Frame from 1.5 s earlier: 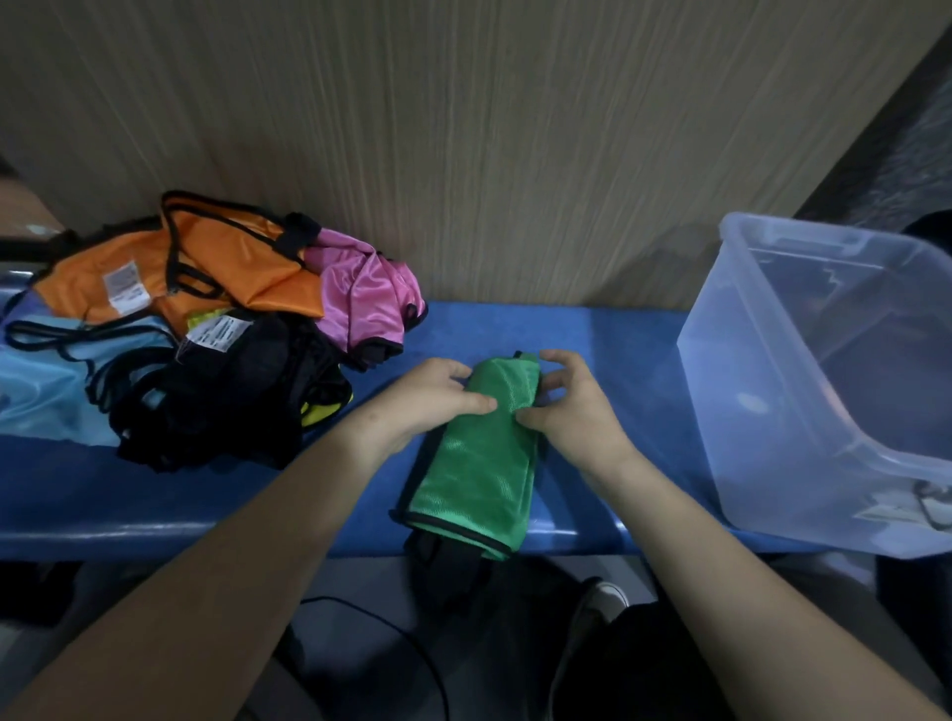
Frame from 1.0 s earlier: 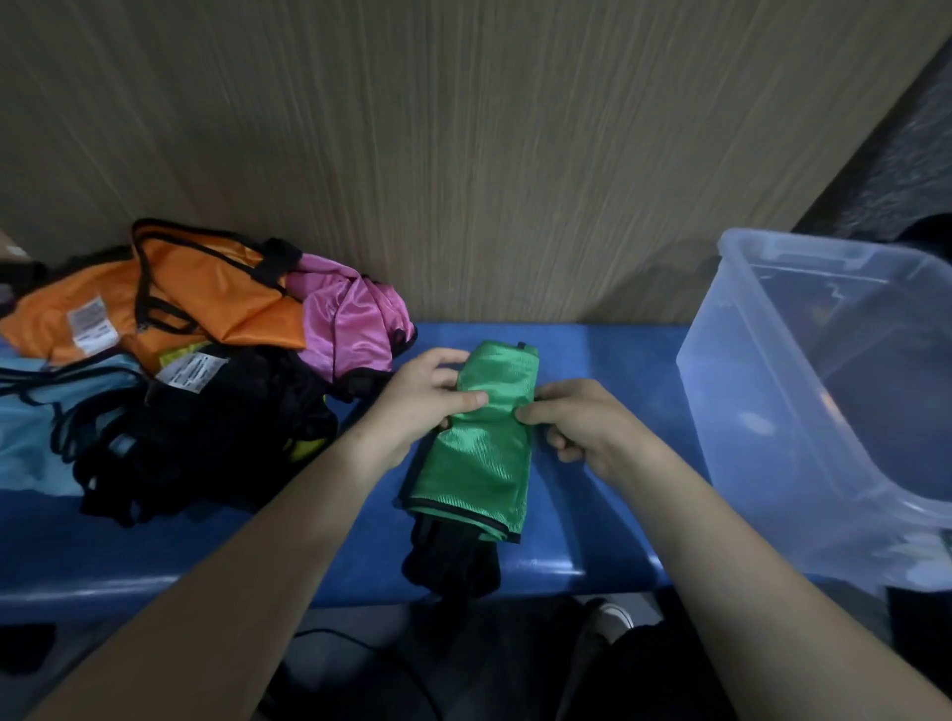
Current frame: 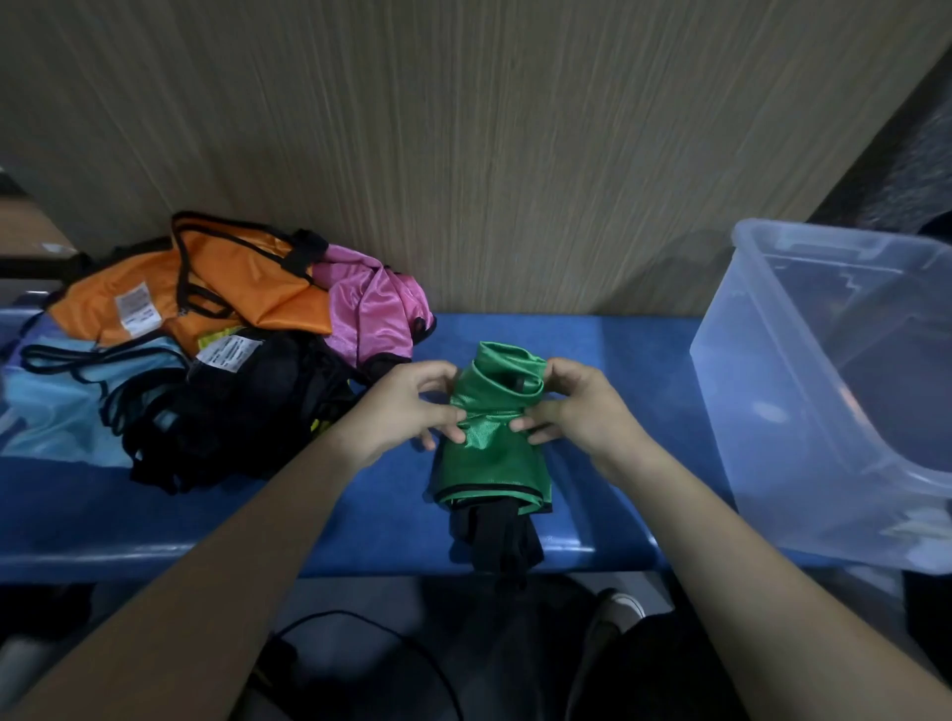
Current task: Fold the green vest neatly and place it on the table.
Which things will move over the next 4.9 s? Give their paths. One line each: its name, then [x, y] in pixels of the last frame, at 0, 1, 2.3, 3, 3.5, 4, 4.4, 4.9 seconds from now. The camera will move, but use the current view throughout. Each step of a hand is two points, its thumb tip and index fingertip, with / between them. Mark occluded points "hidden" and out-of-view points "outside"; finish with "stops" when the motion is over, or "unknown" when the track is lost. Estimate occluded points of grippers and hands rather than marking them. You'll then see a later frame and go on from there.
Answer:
green vest: [495, 439] [493, 466] [488, 460] [482, 459] [478, 455] [493, 413] [533, 393] [591, 339]
left hand: [462, 413]/[468, 394] [442, 439]/[468, 447] [489, 476]/[486, 451] [477, 491]/[456, 460] [481, 482]/[461, 452] [491, 466]/[485, 436] [491, 452]/[501, 414] [489, 452]/[497, 424]
right hand: [528, 418]/[534, 398] [538, 460]/[525, 460] [516, 472]/[511, 466] [485, 496]/[514, 474] [487, 534]/[472, 453] [525, 454]/[515, 437] [511, 448]/[527, 408] [574, 374]/[595, 345]

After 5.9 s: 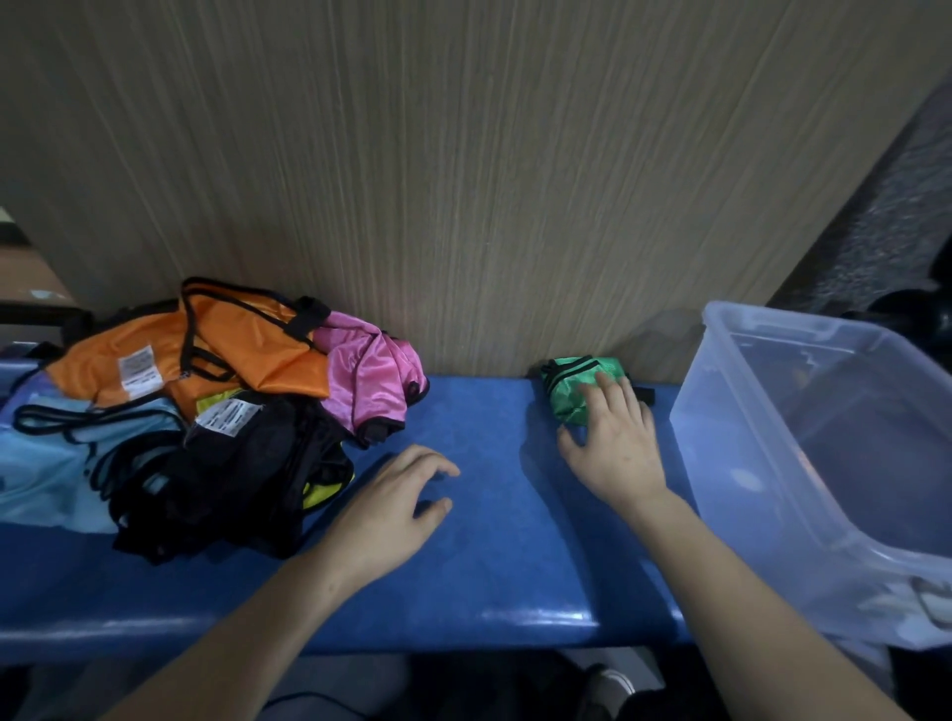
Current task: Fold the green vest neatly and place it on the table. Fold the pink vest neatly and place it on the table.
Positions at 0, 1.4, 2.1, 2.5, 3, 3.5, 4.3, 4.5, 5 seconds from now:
pink vest: [369, 375] [369, 372] [464, 458] [441, 457] [434, 451] [452, 464] [437, 466] [435, 472] [436, 478]
left hand: [448, 499]/[458, 475] [353, 452]/[362, 402] [442, 480]/[448, 440] [400, 440]/[390, 420] [372, 421]/[346, 385] [458, 475]/[459, 412] [411, 444]/[441, 393] [399, 462]/[445, 429] [397, 478]/[454, 437]
right hand: [563, 431]/[584, 387] [404, 424]/[393, 410] [482, 477]/[490, 434] [498, 500]/[495, 437] [536, 424]/[536, 428] [486, 439]/[487, 437] [467, 457]/[454, 429] [474, 448]/[467, 448] [485, 491]/[456, 461]

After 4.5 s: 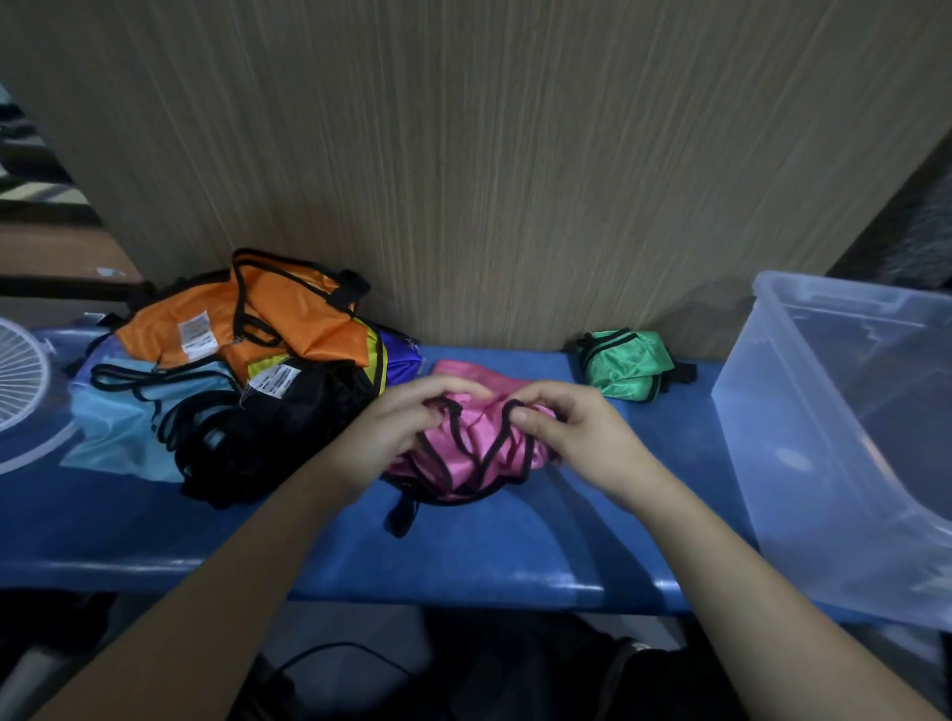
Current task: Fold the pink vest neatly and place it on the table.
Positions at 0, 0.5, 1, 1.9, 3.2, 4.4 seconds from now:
pink vest: [472, 436] [471, 441] [474, 446] [484, 443] [558, 564] [478, 525]
left hand: [437, 425]/[482, 394] [435, 440]/[490, 403] [441, 450]/[499, 424] [476, 444]/[467, 437] [353, 362]/[407, 358] [370, 409]/[396, 382]
right hand: [509, 414]/[502, 414] [520, 457]/[492, 427] [513, 443]/[501, 436] [533, 439]/[526, 430] [900, 408]/[773, 420] [534, 661]/[584, 616]

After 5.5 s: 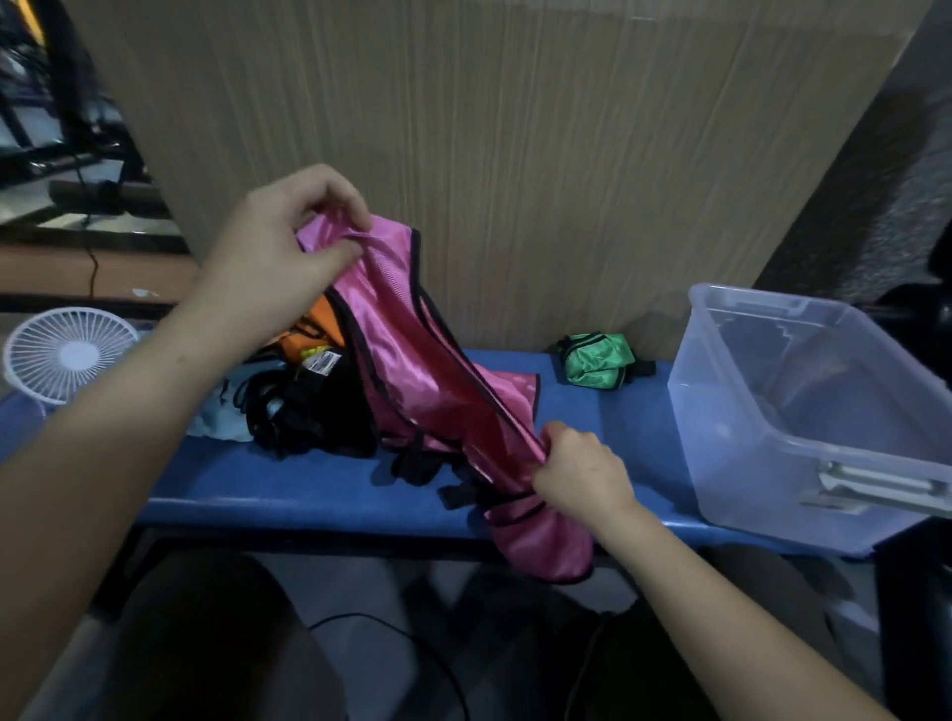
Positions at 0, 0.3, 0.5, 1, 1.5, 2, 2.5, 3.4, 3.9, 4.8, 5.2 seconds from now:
pink vest: [454, 404] [446, 405] [452, 408] [476, 417] [493, 426] [569, 652] [502, 611] [477, 477] [482, 506] [473, 515] [476, 520]
left hand: [363, 248]/[371, 228] [283, 239]/[289, 222] [273, 248]/[276, 238] [339, 303]/[368, 275] [391, 232]/[381, 237] unknown
right hand: [548, 465]/[550, 453] [600, 448]/[598, 437] [628, 426]/[625, 401] [607, 337]/[590, 340] [688, 245]/[652, 251] unknown

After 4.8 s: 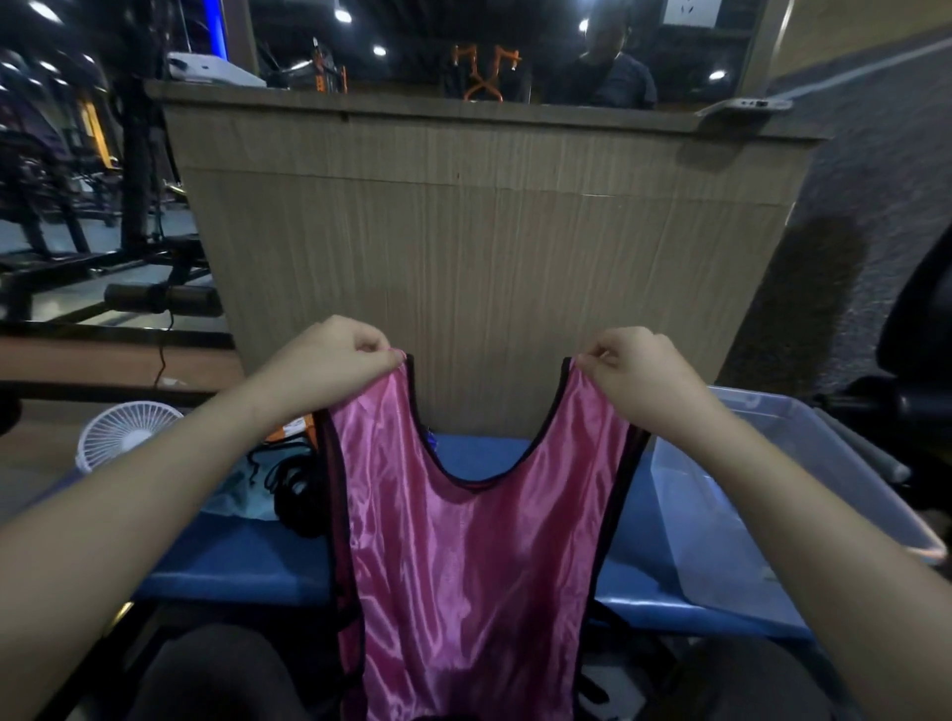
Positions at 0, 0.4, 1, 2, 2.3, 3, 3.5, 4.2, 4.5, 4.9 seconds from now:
pink vest: [469, 577] [471, 580] [485, 581] [436, 572] [418, 566] [440, 554] [475, 532] [475, 552] [469, 507] [492, 415]
left hand: [402, 350]/[384, 381] [465, 374]/[465, 391] [508, 394]/[500, 402] [405, 382]/[443, 364] [393, 365]/[423, 387] [348, 351]/[398, 358] [365, 321]/[398, 332] [385, 281]/[410, 266] [400, 238]/[435, 219] [425, 213]/[451, 194]
right hand: [583, 355]/[591, 376] [536, 396]/[524, 411] [509, 396]/[489, 412] [474, 495]/[485, 460] [445, 539]/[454, 520] [503, 509]/[519, 490] [529, 458]/[549, 445] [551, 448]/[558, 449] [554, 409]/[555, 403] [553, 334]/[554, 329]

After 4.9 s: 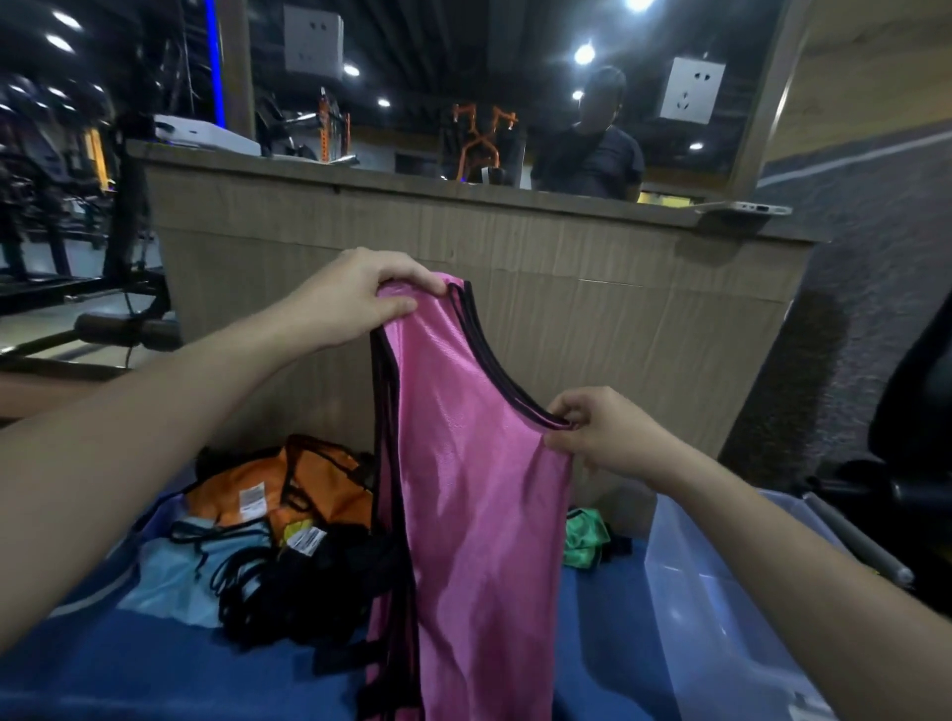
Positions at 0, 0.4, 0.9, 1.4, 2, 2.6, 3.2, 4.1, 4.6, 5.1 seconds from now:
pink vest: [476, 535] [484, 479] [483, 530] [477, 586] [471, 673] [467, 656] [468, 671] [471, 662] [473, 664] [470, 613]
left hand: [414, 305]/[444, 288] [452, 293]/[477, 279] [450, 350]/[474, 342] [449, 437]/[472, 428] [461, 603]/[502, 567] outside outside [424, 566]/[433, 556] [432, 569]/[427, 549] [442, 514]/[438, 503]
right hand: [547, 438]/[548, 433] [549, 405]/[552, 402] [538, 447]/[539, 442] [537, 510]/[540, 500] [541, 611]/[532, 598] [544, 675]/[533, 662] [519, 659]/[522, 650] [528, 569]/[520, 566] [519, 569]/[532, 574] [538, 527]/[530, 524]

